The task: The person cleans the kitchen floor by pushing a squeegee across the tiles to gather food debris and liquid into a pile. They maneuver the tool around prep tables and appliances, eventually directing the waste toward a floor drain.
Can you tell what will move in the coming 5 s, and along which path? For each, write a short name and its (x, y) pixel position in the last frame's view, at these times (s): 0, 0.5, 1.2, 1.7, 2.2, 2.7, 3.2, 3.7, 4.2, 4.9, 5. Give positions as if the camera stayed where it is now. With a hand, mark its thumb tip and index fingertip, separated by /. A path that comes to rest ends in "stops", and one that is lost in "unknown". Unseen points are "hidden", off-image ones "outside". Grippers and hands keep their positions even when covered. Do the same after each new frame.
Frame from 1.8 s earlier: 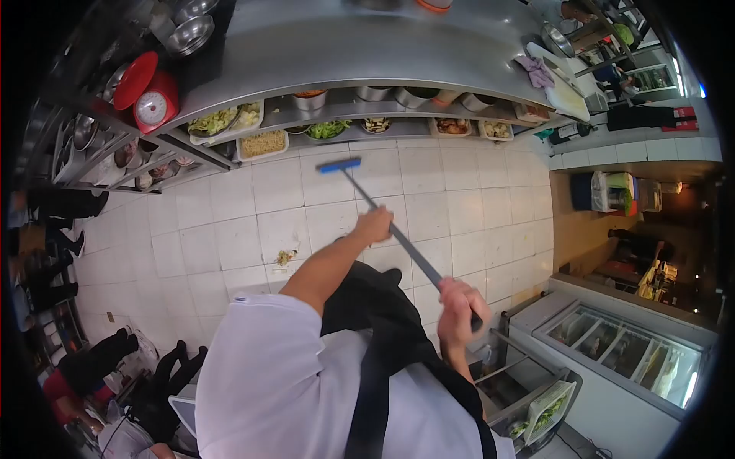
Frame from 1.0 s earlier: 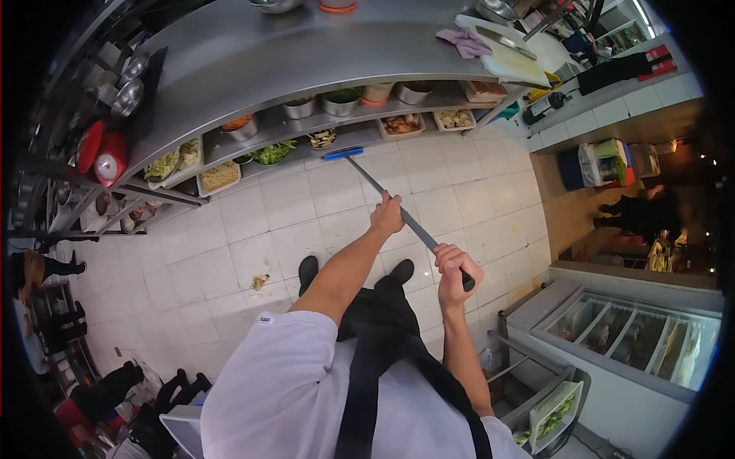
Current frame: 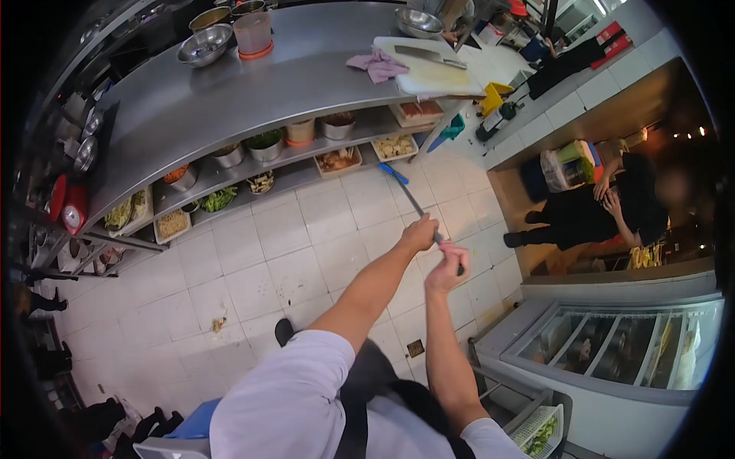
blue-headed floor squeegee with long grey handle: (418, 210) (321, 305) (224, 309) (280, 386) (335, 388) (340, 426) (292, 416) (246, 458) (244, 426) (242, 382) (238, 380)
left hand: (432, 236)/(432, 229) (333, 300)/(332, 290) (244, 290)/(241, 277) (289, 355)/(285, 348) (324, 341)/(318, 337) (343, 384)/(334, 385) (316, 381)/(313, 371) (263, 426)/(261, 418) (266, 383)/(264, 387) (263, 349)/(258, 346) (264, 345)/(261, 343)
right hand: (450, 249)/(446, 254) (356, 381)/(352, 383) (216, 370)/(223, 379) outside outside/(396, 458) outside outside outside outside (223, 458)/(235, 447) (224, 453)/(235, 443)

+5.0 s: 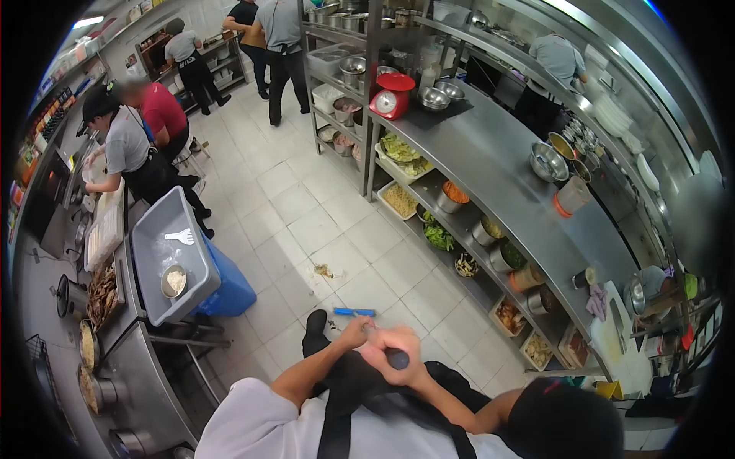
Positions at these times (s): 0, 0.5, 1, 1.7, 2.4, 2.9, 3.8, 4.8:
blue-headed floor squeegee with long grey handle: (370, 328) (338, 268) (323, 202) (319, 167) (383, 231) (375, 236) (249, 313) (291, 325)
small pile of food scraps: (323, 271) (323, 271) (323, 271) (323, 271) (323, 271) (323, 271) (192, 297) (211, 326)
left hand: (376, 334)/(375, 330) (359, 295)/(360, 292) (349, 218)/(345, 216) (334, 176)/(331, 176) (389, 252)/(383, 252) (381, 251)/(376, 252) (295, 308)/(291, 316) (316, 318)/(313, 315)
right hand: (362, 349)/(382, 356) (302, 246)/(321, 262) (298, 190)/(301, 201) (308, 153)/(315, 160) (414, 209)/(428, 207) (399, 226)/(406, 220) (198, 315)/(207, 325) (258, 354)/(269, 362)

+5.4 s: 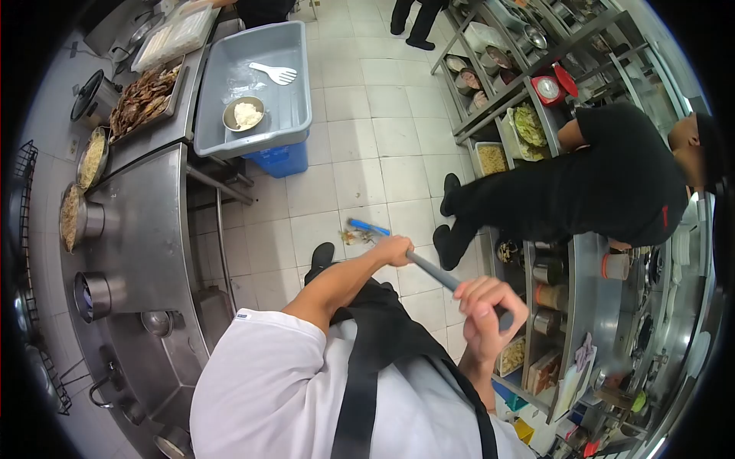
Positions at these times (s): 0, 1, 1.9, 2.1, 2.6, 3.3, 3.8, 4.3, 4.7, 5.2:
blue-headed floor squeegee with long grey handle: (418, 262) (380, 259) (412, 313) (409, 346) (378, 323) (297, 245) (273, 267) (259, 276) (282, 311) (298, 321)
small pile of food scraps: (354, 235) (279, 182) (355, 240) stops
left hand: (410, 266)/(406, 258) (390, 275)/(389, 269) (416, 293)/(409, 290) (411, 327)/(404, 324) (378, 296)/(377, 292) (309, 244)/(303, 232) (290, 263)/(294, 258) (285, 262)/(282, 256) (316, 294)/(309, 296) (288, 311)/(282, 305)
right hand: (480, 303)/(477, 311) (428, 301)/(427, 318) (446, 368)/(449, 374) (430, 406)/(433, 409) outside/(469, 449) (352, 269)/(349, 283) (287, 385)/(301, 388) (234, 362)/(245, 365) (276, 428)/(302, 421) (350, 343)/(352, 354)

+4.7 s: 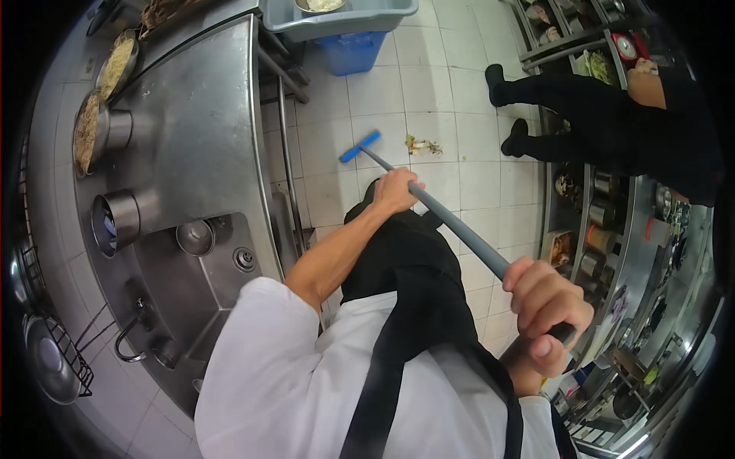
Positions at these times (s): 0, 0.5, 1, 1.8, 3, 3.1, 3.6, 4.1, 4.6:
blue-headed floor squeegee with long grey handle: (421, 196) (396, 219) (490, 254) (467, 151) (387, 125) (368, 126) (333, 128) (414, 123) (449, 146)
left hand: (423, 188)/(412, 190) (366, 212)/(359, 205) (452, 233)/(445, 235) (460, 161)/(443, 168) (373, 144)/(361, 143) (354, 143)/(342, 140) (318, 151)/(312, 146) (398, 142)/(396, 139) (433, 147)/(430, 146)
right hand: (540, 344)/(536, 329) (485, 241)/(483, 255) (589, 308)/(579, 307) (623, 162)/(615, 178) (532, 120)/(532, 136) (496, 116)/(497, 132) (451, 107)/(453, 127) (620, 205)/(601, 221) (571, 189)/(563, 208)

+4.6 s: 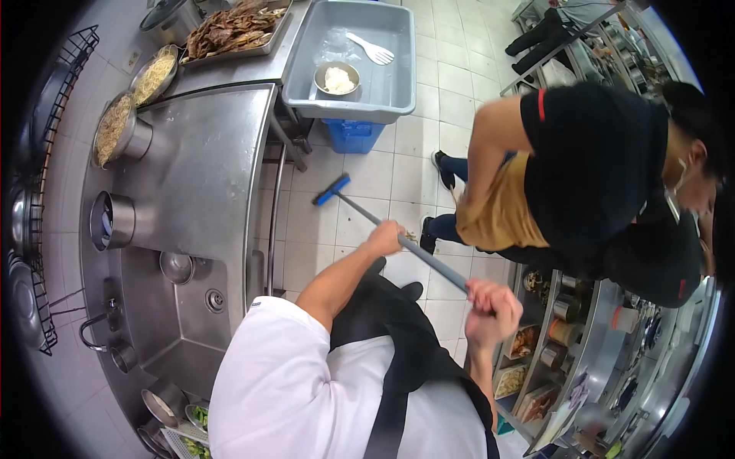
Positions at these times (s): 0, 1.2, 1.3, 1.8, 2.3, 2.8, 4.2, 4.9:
blue-headed floor squeegee with long grey handle: (409, 246) (401, 287) (392, 283) (423, 294) (370, 330) (475, 378) (462, 326) (496, 343)
small pile of food scraps: (410, 235) (410, 235) (410, 235) (410, 235) (410, 235) (410, 235) (430, 256) (445, 285)
left hand: (401, 241)/(399, 240) (394, 273)/(383, 269) (389, 277)/(380, 272) (424, 286)/(413, 288) (360, 310)/(355, 313) (456, 348)/(449, 348) (434, 309)/(439, 307) (467, 325)/(472, 320)
right hand: (498, 295)/(489, 310) (474, 376)/(476, 378) (460, 355)/(462, 360) (530, 384)/(517, 383) (445, 368)/(448, 375) (538, 438)/(529, 438) (501, 397)/(497, 403) (532, 402)/(520, 408)

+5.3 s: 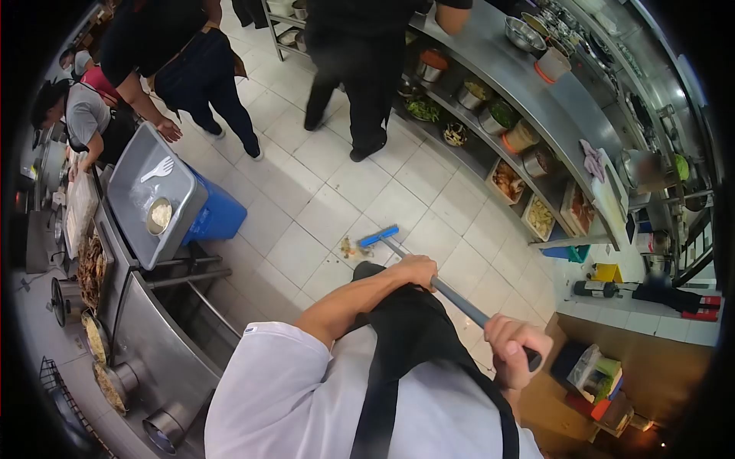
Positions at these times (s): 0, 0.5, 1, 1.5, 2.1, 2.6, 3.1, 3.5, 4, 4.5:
blue-headed floor squeegee with long grey handle: (441, 287) (387, 239) (400, 257) (407, 259) (503, 310) (502, 314) (511, 309) (450, 271) (449, 262) (397, 224)
small pile of food scraps: (351, 247) (340, 251) (340, 251) (425, 282) (497, 306) (356, 259) stops
left hand: (429, 291)/(426, 285) (377, 242)/(378, 231) (392, 259)/(391, 252) (388, 257)/(386, 251) (469, 301)/(465, 298) (470, 300)/(466, 298) (490, 290)/(481, 288) (439, 254)/(432, 249) (443, 257)/(434, 249) (412, 207)/(404, 208)
right hand: (511, 344)/(511, 354) (431, 280)/(439, 291) (472, 324)/(478, 332) (451, 298)/(465, 302) (553, 351)/(561, 351) (551, 356)/(557, 355) (624, 376)/(615, 370) (563, 337)/(554, 342) (514, 277)/(514, 295) (443, 210)/(437, 205)

